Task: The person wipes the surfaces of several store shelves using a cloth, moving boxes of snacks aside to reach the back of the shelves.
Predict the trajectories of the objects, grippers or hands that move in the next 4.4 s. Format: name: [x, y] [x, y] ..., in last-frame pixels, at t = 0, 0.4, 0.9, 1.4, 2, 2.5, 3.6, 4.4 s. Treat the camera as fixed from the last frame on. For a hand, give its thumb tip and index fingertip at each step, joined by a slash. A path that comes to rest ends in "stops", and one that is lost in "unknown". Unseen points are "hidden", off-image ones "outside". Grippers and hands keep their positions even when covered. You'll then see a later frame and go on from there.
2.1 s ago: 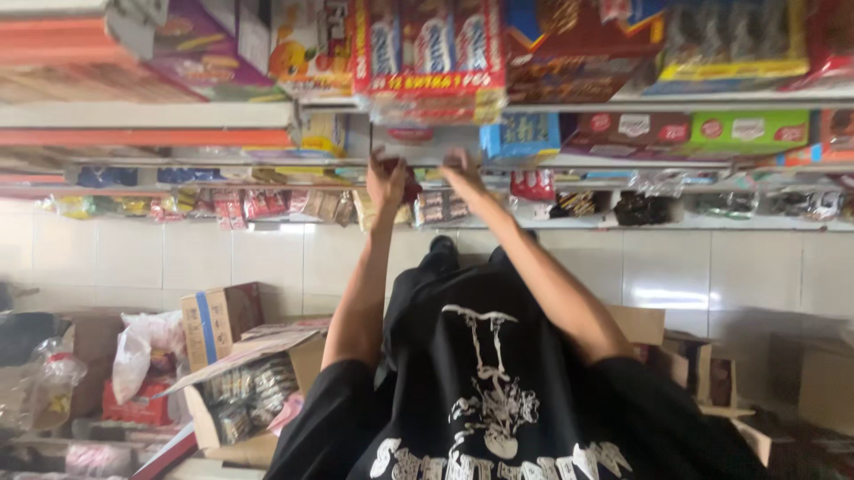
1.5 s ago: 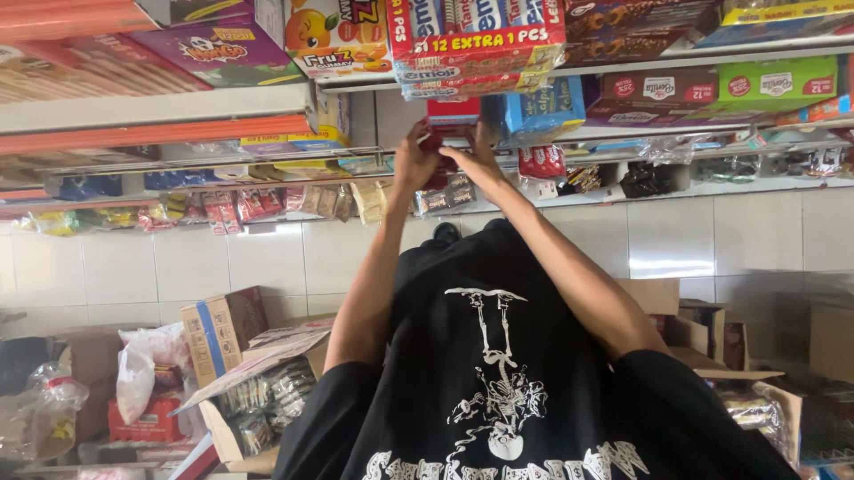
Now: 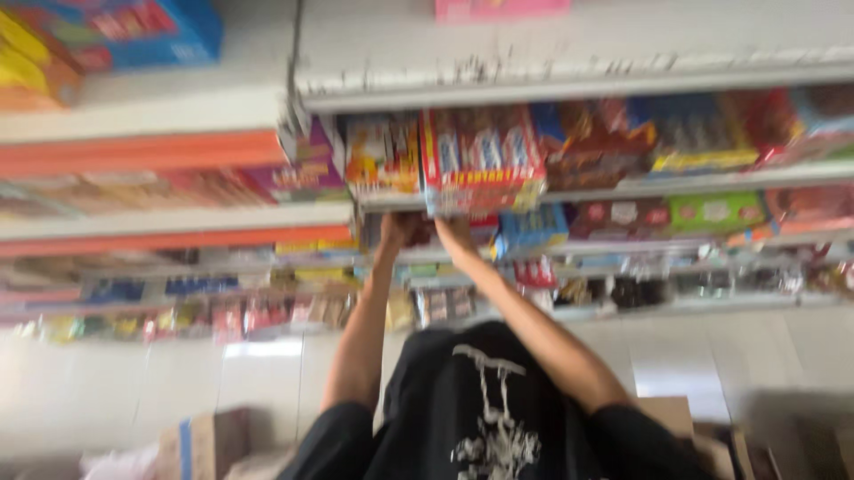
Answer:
red striped cloth: [416, 232] [421, 229] [415, 255] [415, 261] [423, 264] [423, 289] [598, 263] [535, 296]
red Astor box: hidden hidden [423, 212] [419, 219] [420, 230] stops
left hand: [428, 203]/[426, 206] [424, 196]/[423, 186] [411, 233]/[403, 212] [425, 247]/[382, 217] [429, 258]/[396, 226] [429, 274]/[396, 264] [603, 239]/[562, 212] [535, 281]/[520, 275]
right hand: [425, 194]/[424, 193] [430, 189]/[441, 181] [412, 241]/[426, 203] [428, 243]/[435, 206] [449, 279]/[456, 230] [533, 266]/[545, 264] [649, 242]/[687, 214] [613, 298]/[600, 281]

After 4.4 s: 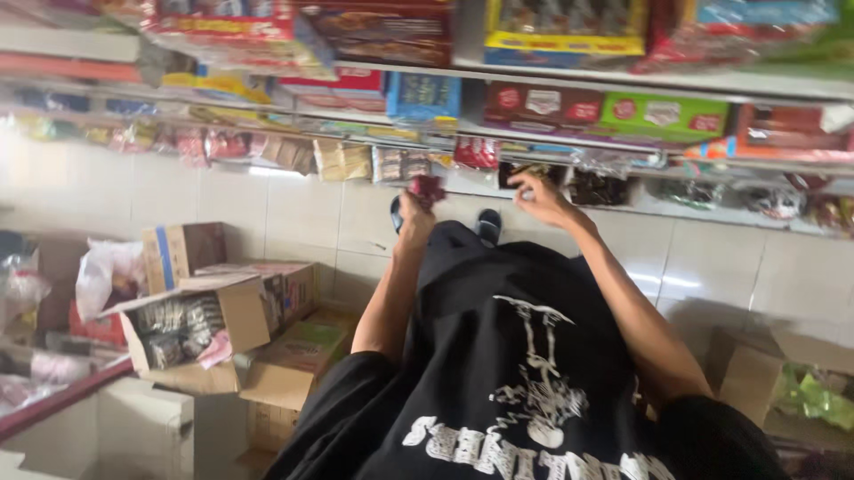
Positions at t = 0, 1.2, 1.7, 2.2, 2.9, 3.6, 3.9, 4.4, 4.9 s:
red striped cloth: [426, 191] [510, 139] [614, 194] [571, 158] [537, 168] [369, 195] [355, 179] [446, 229] [686, 102]
left hand: [424, 175]/[416, 165] [501, 104]/[513, 99] [573, 206]/[579, 192] [460, 199]/[465, 201] [400, 207]/[406, 204] [315, 188]/[323, 183] [349, 191]/[354, 175] [392, 207]/[418, 187] [416, 205]/[438, 211]
right hand: [513, 202]/[506, 181] [566, 206]/[563, 197] [629, 161]/[607, 163] [581, 133]/[601, 126] [552, 147]/[553, 141] [376, 169]/[365, 175] [365, 161]/[362, 159] [448, 245]/[468, 220] [641, 123]/[721, 86]

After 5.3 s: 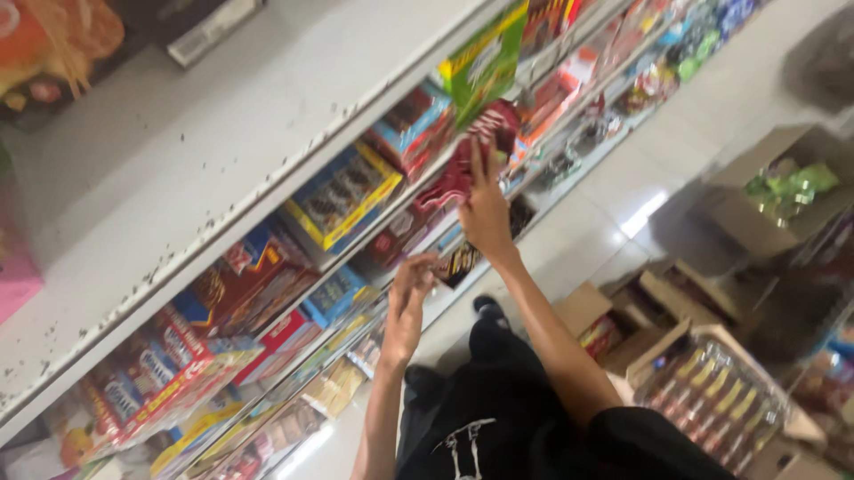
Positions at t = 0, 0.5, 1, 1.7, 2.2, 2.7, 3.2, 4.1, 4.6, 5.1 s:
red striped cloth: [478, 153] [471, 222] [381, 130] hidden hidden outside outside outside outside outside
left hand: [427, 273]/[436, 260] [478, 244]/[467, 226] [468, 261]/[464, 239] [286, 416]/[282, 361] outside/[173, 458] [212, 392]/[209, 371] unknown
right hand: [462, 196]/[479, 137] [497, 216]/[487, 203] [412, 170]/[379, 82] unknown

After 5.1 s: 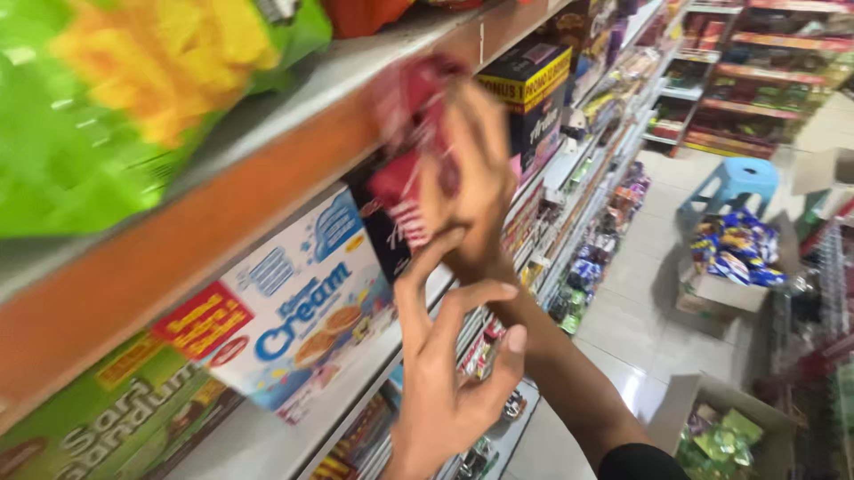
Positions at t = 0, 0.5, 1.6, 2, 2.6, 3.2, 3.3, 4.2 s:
red striped cloth: [418, 140] [498, 51] outside outside outside [493, 216] [468, 245] [337, 476]
left hand: [514, 334]/[501, 294] [533, 136]/[506, 98] outside [593, 45]/outside [591, 51]/[580, 0] [559, 256]/[505, 223] [542, 294]/[486, 283] outside
right hand: [429, 142]/[438, 92] [516, 42]/outside outside outside outside [492, 212]/[463, 193] [467, 228]/[439, 221] [347, 473]/[294, 460]

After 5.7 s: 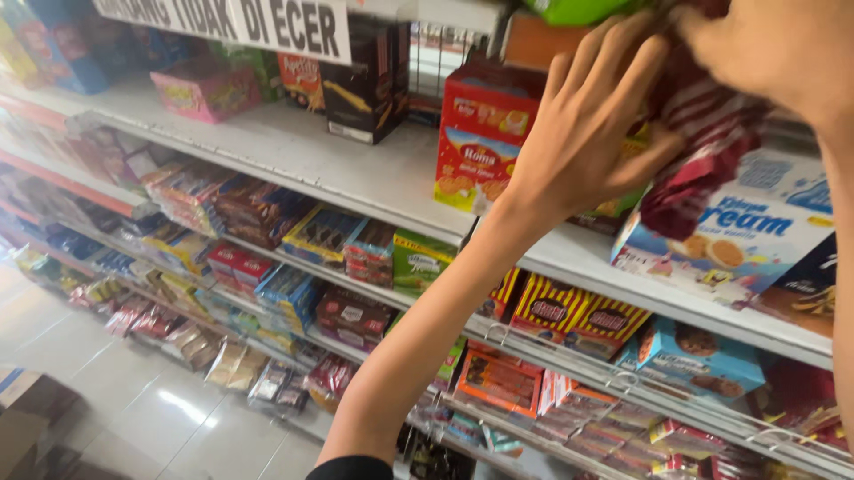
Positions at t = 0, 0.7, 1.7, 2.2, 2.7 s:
red striped cloth: hidden [687, 157] [677, 147] [702, 144] [686, 134]
left hand: [677, 139]/[660, 44] [648, 132]/[643, 72] [649, 119]/[652, 50] [650, 125]/[645, 64] [642, 127]/[637, 66]

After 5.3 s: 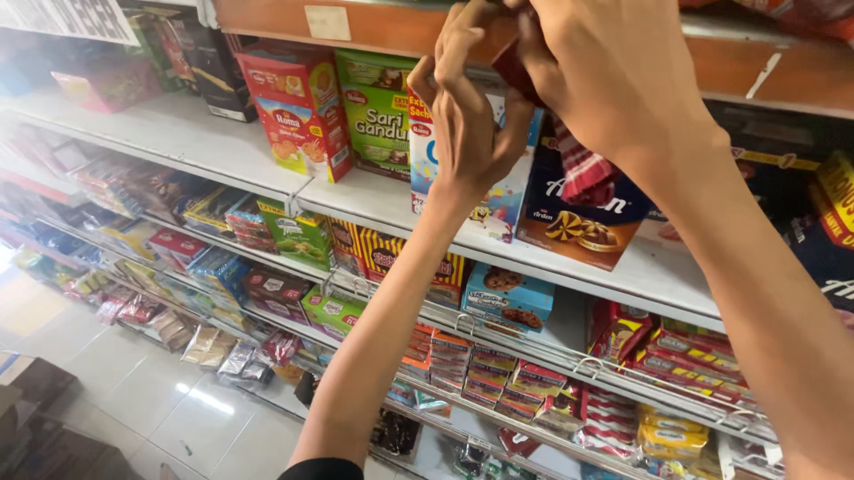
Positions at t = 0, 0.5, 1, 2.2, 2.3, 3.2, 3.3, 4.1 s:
red striped cloth: [567, 140] [649, 127] [619, 132] hidden hidden hidden outside [620, 144]
left hand: [509, 81]/[468, 31] [528, 95]/[501, 47] [520, 73]/[497, 31] [520, 54]/[489, 9] [521, 50]/[488, 4] [709, 51]/[703, 28] [671, 77]/[668, 26] [534, 113]/[520, 29]
right hand: [532, 28]/[536, 17] [645, 33]/[669, 22] [640, 46]/[645, 52] unknown

